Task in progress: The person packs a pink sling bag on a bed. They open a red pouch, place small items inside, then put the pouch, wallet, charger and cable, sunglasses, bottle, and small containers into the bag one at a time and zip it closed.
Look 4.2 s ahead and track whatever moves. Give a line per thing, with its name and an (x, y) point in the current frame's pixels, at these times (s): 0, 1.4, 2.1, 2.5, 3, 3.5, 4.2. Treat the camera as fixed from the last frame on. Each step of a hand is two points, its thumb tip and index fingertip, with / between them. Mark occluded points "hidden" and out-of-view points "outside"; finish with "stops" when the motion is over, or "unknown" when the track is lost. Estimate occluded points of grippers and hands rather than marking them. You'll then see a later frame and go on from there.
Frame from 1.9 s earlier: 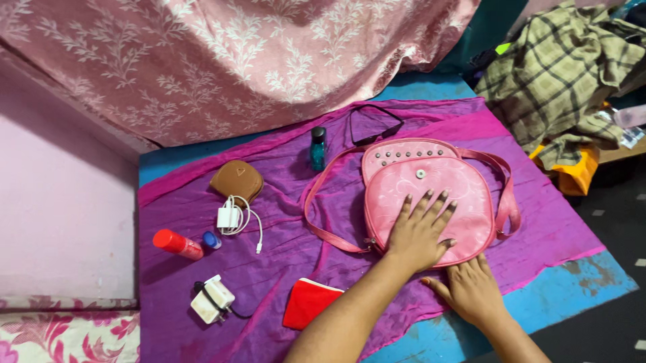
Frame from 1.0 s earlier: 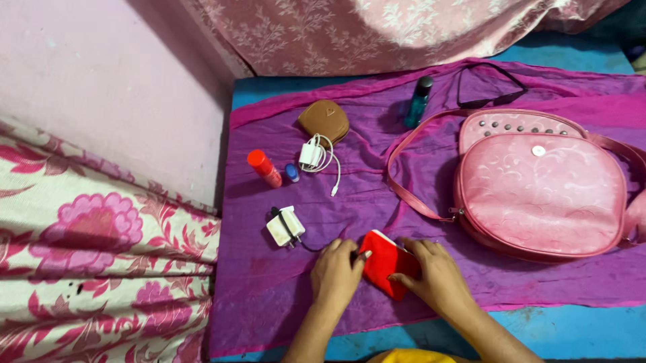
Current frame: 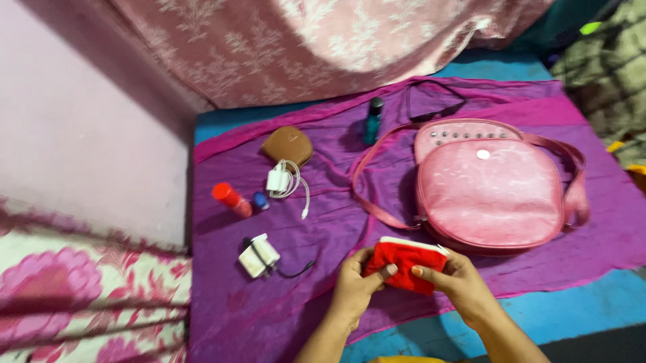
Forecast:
pink sling bag: (489, 192) (487, 188) (494, 185) (562, 138) (475, 224) (491, 227) (501, 210)
left hand: (394, 264)/(390, 252) (449, 245)/(483, 209) (458, 248)/(479, 207) (515, 156)/(514, 125) (431, 199)/(423, 185) (454, 215)/(438, 188) (456, 220)/(438, 179)
right hand: (417, 271)/(412, 255) (485, 240)/(499, 225) (518, 235)/(520, 229) (599, 97)/(603, 92) (513, 156)/(503, 160) (526, 163)/(527, 156) (449, 245)/(458, 234)

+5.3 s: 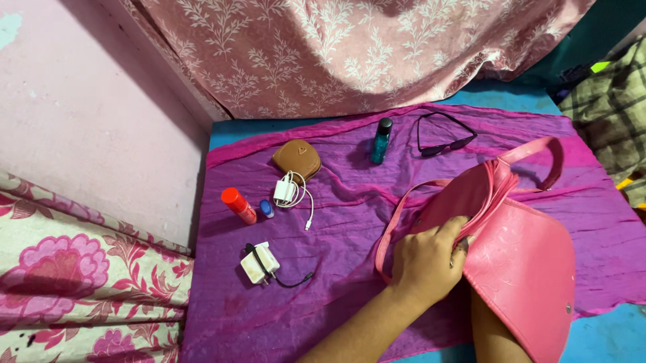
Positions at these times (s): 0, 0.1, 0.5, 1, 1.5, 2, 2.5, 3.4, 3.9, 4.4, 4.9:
pink sling bag: (495, 242) (493, 240) (490, 234) (491, 241) (488, 240) (475, 207) (444, 219) (474, 243) stops
teal perfume bottle: (381, 143) (381, 143) (381, 143) (381, 143) (381, 143) (381, 143) (381, 143) (381, 143) (377, 147) (428, 151) (448, 183)
left hand: (465, 243)/(462, 217) (466, 242)/(463, 217) (461, 240)/(457, 214) (465, 240)/(460, 215) (464, 232)/(455, 209) (476, 223)/(473, 200) (450, 251)/(409, 199) (357, 198)/(344, 183) (386, 158)/(368, 154) (413, 189)/(397, 157) (458, 215)/(425, 192)
right hand: (498, 227)/(495, 212) (498, 223)/(497, 209) (467, 278)/(473, 262) (476, 267)/(487, 248) (476, 255)/(489, 228) (479, 286)/(498, 255) (505, 258)/(521, 237) (495, 261)/(532, 221) (522, 278)/(548, 241) (449, 167)/(434, 105) (493, 204)/(446, 133)

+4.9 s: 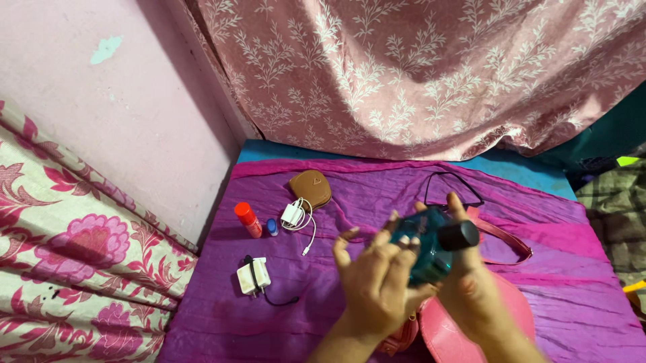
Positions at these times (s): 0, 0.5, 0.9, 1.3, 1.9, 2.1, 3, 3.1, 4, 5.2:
pink sling bag: (444, 328) (444, 328) (444, 328) (444, 328) (444, 328) (444, 328) (452, 299) (455, 299) (461, 296) (422, 280)
teal perfume bottle: (428, 246) (429, 251) (395, 259) (416, 281) (409, 284) (412, 288) (510, 222) (481, 225) (486, 233) (402, 233)
left hand: (441, 276)/(414, 247) (438, 306)/(398, 250) (423, 297)/(356, 233) (438, 326)/(353, 255) (436, 333)/(351, 260) (438, 338)/(361, 269) (413, 267)/(426, 257) (422, 266)/(423, 252) (429, 297)/(425, 263) (391, 308)/(384, 306)
right hand: (470, 275)/(448, 197) (462, 222)/(387, 212) (412, 216)/(385, 237) (424, 237)/(405, 216) (429, 236)/(407, 220) (434, 234)/(412, 219) (526, 247)/(540, 210) (501, 247)/(505, 215) (500, 254)/(513, 198) (423, 248)/(424, 222)

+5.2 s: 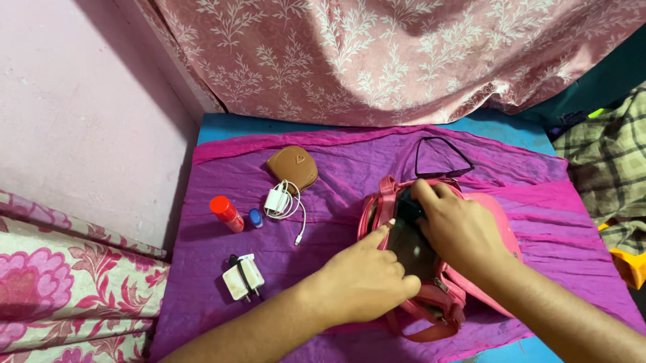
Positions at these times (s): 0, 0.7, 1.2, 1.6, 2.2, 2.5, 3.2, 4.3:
pink sling bag: (429, 257) (425, 279) (416, 267) (419, 262) (431, 271) (428, 274) (427, 256) (427, 256)
teal perfume bottle: (409, 212) (401, 224) (397, 230) (407, 228) stops
left hand: (398, 288)/(389, 287) (394, 287)/(386, 287) (365, 284)/(368, 282) (388, 320)/(370, 276) (384, 230)/(381, 230) (399, 233)/(399, 224) (396, 248)/(362, 199) (272, 283)/(231, 248)
right hand: (421, 220)/(421, 193) (406, 232)/(404, 208) (398, 226)/(380, 209) (407, 217)/(428, 197) (432, 220)/(425, 191) (434, 230)/(420, 203) (416, 224)/(466, 177) (377, 323)/(373, 319)

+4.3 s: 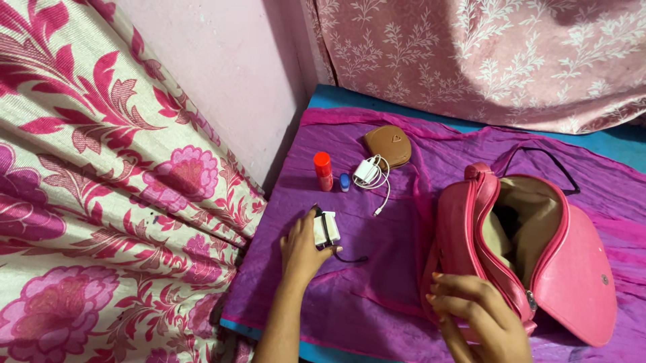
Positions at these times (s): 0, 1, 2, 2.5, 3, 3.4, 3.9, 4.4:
pink sling bag: (510, 252) (510, 252) (510, 252) (515, 262) (515, 272) (515, 276) (493, 279) (484, 287)
white charger with black cable: (325, 229) (345, 239) (459, 272) (530, 208) (512, 258) (510, 268) (507, 281) hidden
left hand: (340, 250)/(312, 208) (359, 252)/(339, 222) (452, 317)/(427, 207) (478, 315)/(499, 273) (473, 269)/(467, 267) (460, 276)/(457, 270) (424, 268)/(427, 267) (417, 317)/(438, 279)
right hand: (440, 310)/(438, 303) (371, 262)/(366, 245) (446, 293)/(428, 221) (524, 227)/(517, 183) (529, 266)/(498, 257) (516, 276)/(513, 278) (517, 295)/(503, 299) (457, 267)/(455, 259)

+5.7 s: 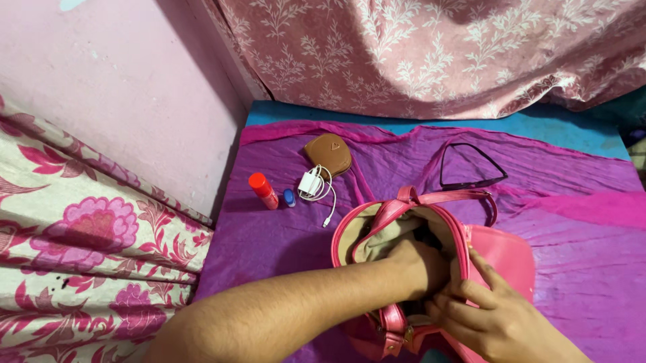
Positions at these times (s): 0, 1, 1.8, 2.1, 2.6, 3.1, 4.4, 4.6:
pink sling bag: (424, 272) (404, 273) (418, 268) (424, 268) (437, 260) (446, 267) stops
white charger with white cable: (312, 184) (312, 184) (312, 184) (312, 184) (312, 184) (321, 188) (337, 228) (342, 225)
left hand: (439, 282)/(437, 276) (431, 263)/(430, 251) (443, 260)/(441, 259) (451, 255)/(447, 255) (401, 173)/(402, 161) (311, 182)/(305, 174) (356, 235)/(341, 197) (350, 240)/(334, 195)
right hand: (457, 335)/(431, 309) (446, 332)/(421, 307) (468, 315)/(459, 291) (472, 309)/(466, 287) (486, 306)/(477, 282) (495, 316)/(499, 299) (366, 223)/(362, 190) (352, 240)/(359, 201)

